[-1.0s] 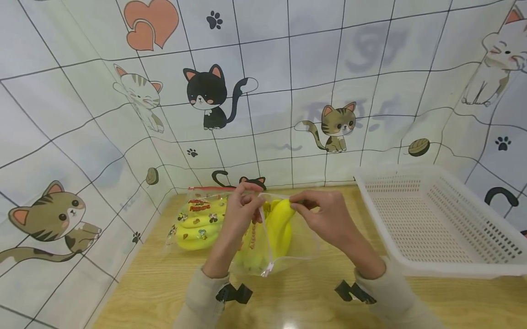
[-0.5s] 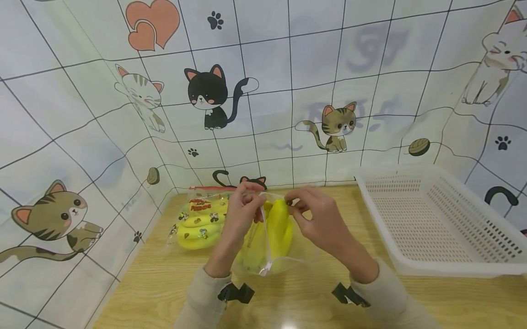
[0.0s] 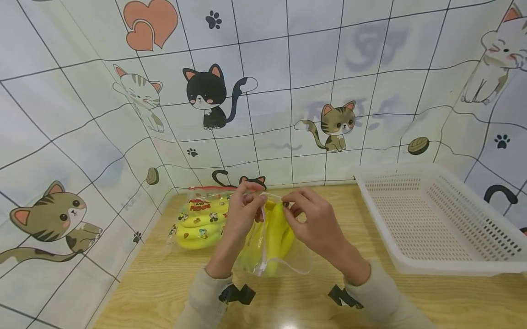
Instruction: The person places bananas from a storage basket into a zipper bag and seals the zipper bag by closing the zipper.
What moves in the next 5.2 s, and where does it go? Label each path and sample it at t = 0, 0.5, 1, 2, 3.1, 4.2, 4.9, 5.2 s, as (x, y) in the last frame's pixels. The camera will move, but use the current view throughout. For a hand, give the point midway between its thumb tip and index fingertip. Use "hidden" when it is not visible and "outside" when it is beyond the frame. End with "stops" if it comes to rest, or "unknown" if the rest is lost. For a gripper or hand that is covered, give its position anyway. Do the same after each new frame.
clear pink-zipper bag of bananas: (268, 238) (271, 235) (271, 236) (266, 236) (272, 235) (297, 242) (303, 238) (304, 238)
left hand: (268, 192) (266, 191) (267, 191) (269, 192) (255, 179) (274, 189) (288, 191) (327, 185)
right hand: (287, 208) (298, 201) (292, 210) (286, 221) (308, 226) (326, 196) (335, 184) (335, 184)

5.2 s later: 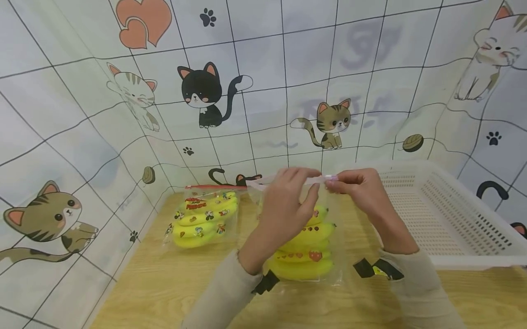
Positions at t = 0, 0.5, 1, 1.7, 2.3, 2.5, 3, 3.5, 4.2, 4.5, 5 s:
clear pink-zipper bag of bananas: (300, 236) (304, 237) (309, 235) (312, 233) (302, 226) (300, 222) (300, 223) (301, 219) (298, 212) (299, 209) hidden
left hand: (321, 182) (331, 181) (316, 182) (273, 187) (249, 182) (246, 180) (252, 181) (271, 201) (271, 199) (272, 204) unknown
right hand: (330, 182) (332, 184) (341, 181) (350, 177) (351, 178) (350, 178) (348, 181) (347, 176) (328, 213) (324, 208) unknown

